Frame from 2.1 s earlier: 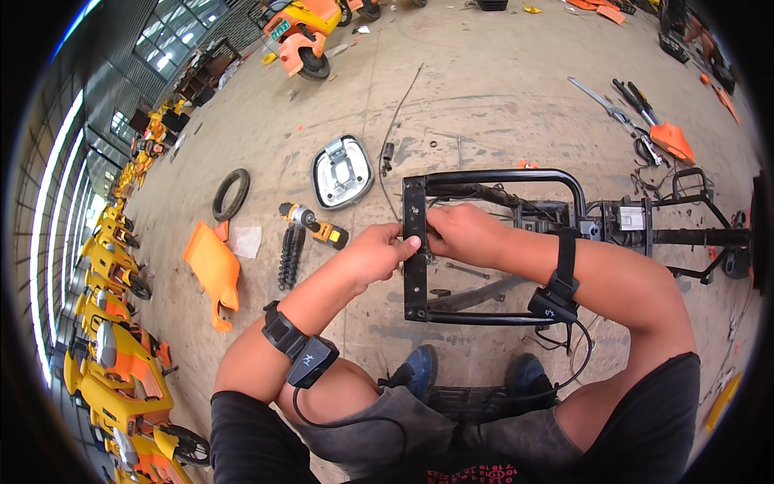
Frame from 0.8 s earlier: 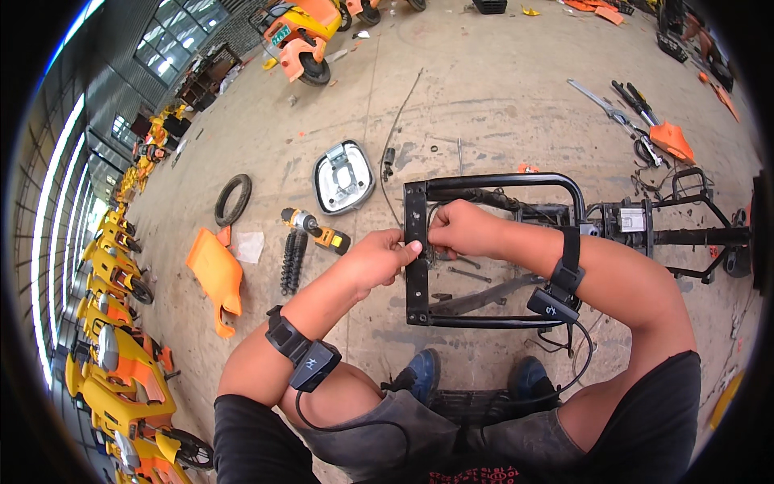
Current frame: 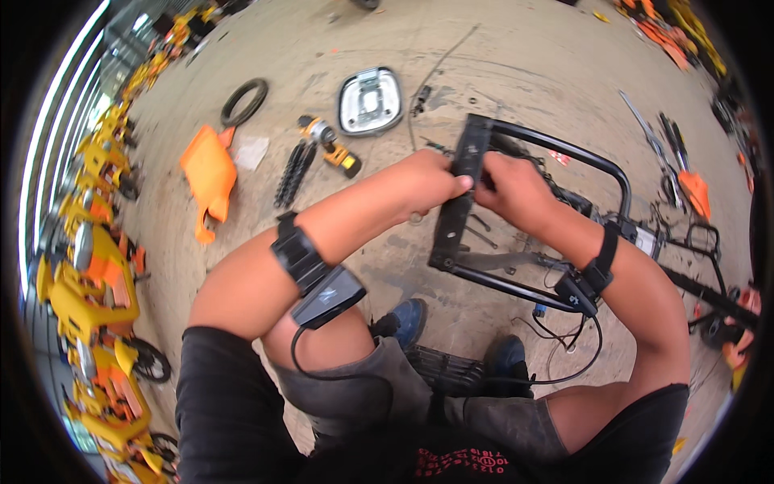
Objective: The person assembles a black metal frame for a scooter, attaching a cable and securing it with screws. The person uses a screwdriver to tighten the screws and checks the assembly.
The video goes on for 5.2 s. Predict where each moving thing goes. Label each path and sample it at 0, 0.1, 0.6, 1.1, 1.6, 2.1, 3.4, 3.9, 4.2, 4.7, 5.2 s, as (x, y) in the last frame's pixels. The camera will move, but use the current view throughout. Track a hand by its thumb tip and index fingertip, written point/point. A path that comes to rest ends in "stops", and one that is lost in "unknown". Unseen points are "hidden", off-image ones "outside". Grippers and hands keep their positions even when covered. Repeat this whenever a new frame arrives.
left hand: (470, 183)/(457, 195) (476, 180)/(461, 192) (488, 178)/(468, 184) (477, 178)/(463, 187) (462, 182)/(454, 190) (457, 182)/(451, 190) stops
right hand: (478, 186)/(484, 174) (486, 182)/(491, 172) (486, 177)/(496, 179) (484, 183)/(490, 184) (470, 189)/(477, 182) (464, 185)/(469, 184) (463, 189)/(472, 178) (464, 187)/(469, 182) (464, 189)/(470, 180) (461, 176)/(469, 191) (455, 183)/(464, 189)

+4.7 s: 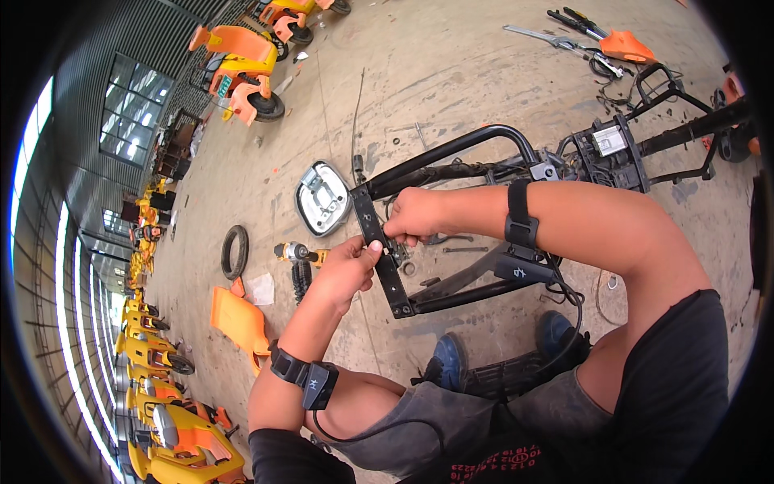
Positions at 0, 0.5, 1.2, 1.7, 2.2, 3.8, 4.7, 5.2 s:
small dark metal wrench: (466, 249) (466, 249) (466, 249) hidden hidden hidden (473, 376) outside
left hand: (381, 242)/(385, 247) (381, 243)/(385, 248) (395, 230)/(386, 240) (401, 244)/(402, 238) (408, 244)/(409, 245) (310, 263)/(320, 269) (313, 345)/(319, 321) (285, 352)/(336, 350)
right hand: (387, 234)/(401, 239) (385, 243)/(398, 241) (413, 228)/(419, 230) (496, 358)/(495, 352) (472, 263)/(472, 253) (501, 383)/(508, 383) (495, 367)/(500, 362) (488, 432)/(489, 411)

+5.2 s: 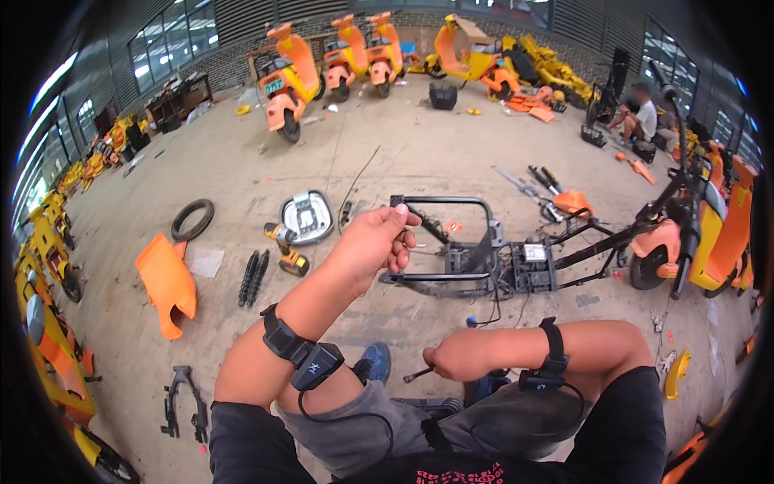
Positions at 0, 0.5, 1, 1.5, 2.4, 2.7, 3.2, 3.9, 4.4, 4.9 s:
small dark metal wrench: (421, 373) (464, 401) (442, 228) (423, 199) (413, 196) (407, 194) (406, 197) (409, 241) (407, 247) (412, 206)
left hand: (403, 207)/(415, 226) (416, 208)/(417, 224) (418, 222)/(427, 239) (396, 199)/(405, 220) (385, 217)/(388, 222) (383, 224)/(383, 229) (385, 228)/(387, 239) (383, 225)/(393, 237) stops
right hand: (443, 370)/(441, 361) (493, 390)/(482, 384) (461, 226)/(459, 222) (440, 179)/(439, 184) (409, 197)/(411, 209) (403, 195)/(407, 206) (401, 198)/(403, 211) (411, 246)/(408, 239) (413, 254)/(412, 249) (408, 209)/(407, 217)

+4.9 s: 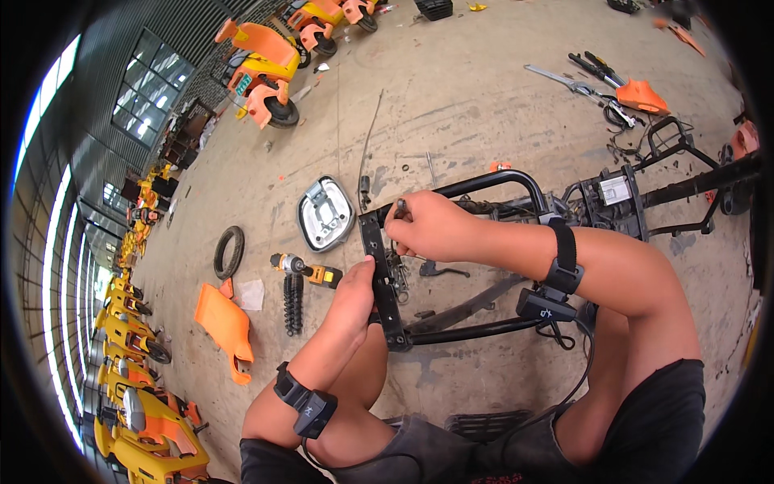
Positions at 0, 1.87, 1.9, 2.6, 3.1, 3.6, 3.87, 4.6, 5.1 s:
small dark metal wrench: (399, 215) (415, 255) (415, 256) (418, 296) (409, 290) (408, 302) (414, 302) (408, 280) (419, 291)
right hand: (392, 228)/(397, 236) (432, 275)/(429, 281) (431, 278)/(428, 283) (404, 277)/(409, 288) (397, 268)/(403, 281) (395, 286)/(399, 281) (405, 292)/(399, 259) (442, 308)/(420, 301) (434, 299)/(440, 286)

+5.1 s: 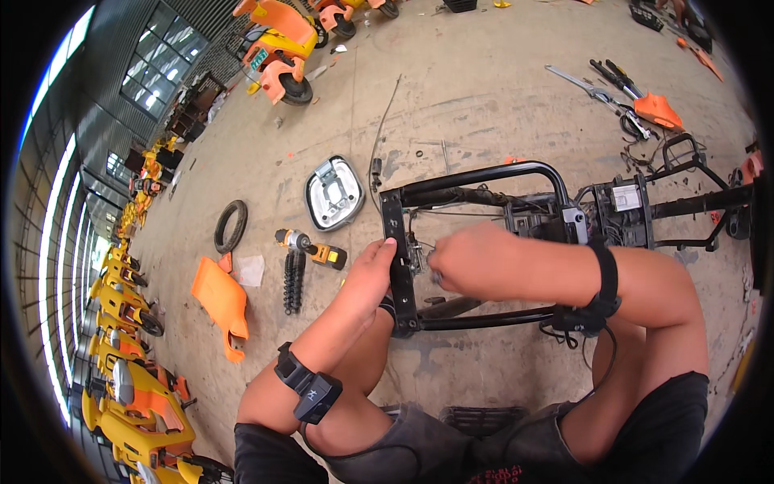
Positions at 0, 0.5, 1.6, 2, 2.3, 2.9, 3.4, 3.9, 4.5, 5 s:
small dark metal wrench: (435, 275) (409, 189) (427, 276) (434, 243) (433, 222) hidden hidden hidden hidden hidden
left hand: (391, 239)/(404, 247) (393, 237)/(406, 246) (392, 237)/(404, 245) (394, 240)/(404, 245) (406, 230)/(409, 238) (431, 223)/(415, 223) (426, 219)/(415, 222) (409, 204)/(402, 208) (388, 240)/(379, 236) (424, 188)/(428, 175)
right hand: (450, 285)/(457, 272) (405, 207)/(426, 225) (445, 292)/(439, 286) (432, 255)/(445, 256) (420, 230)/(432, 233) (434, 218)/(451, 233) (434, 222)/(448, 229) (425, 229)/(431, 220) (409, 234)/(420, 224) (416, 235)/(422, 228)

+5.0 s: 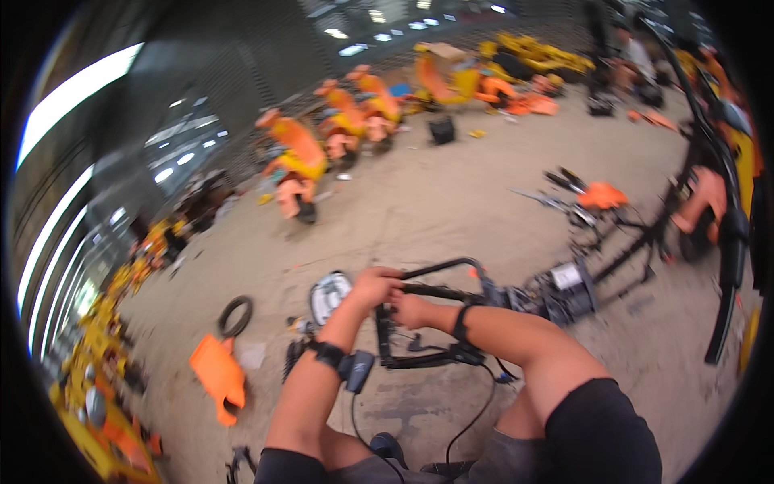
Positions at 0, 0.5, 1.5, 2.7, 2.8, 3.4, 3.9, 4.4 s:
left hand: (398, 282)/(401, 276) (378, 287)/(381, 284) (394, 279)/(399, 277) (389, 283)/(395, 282) stops

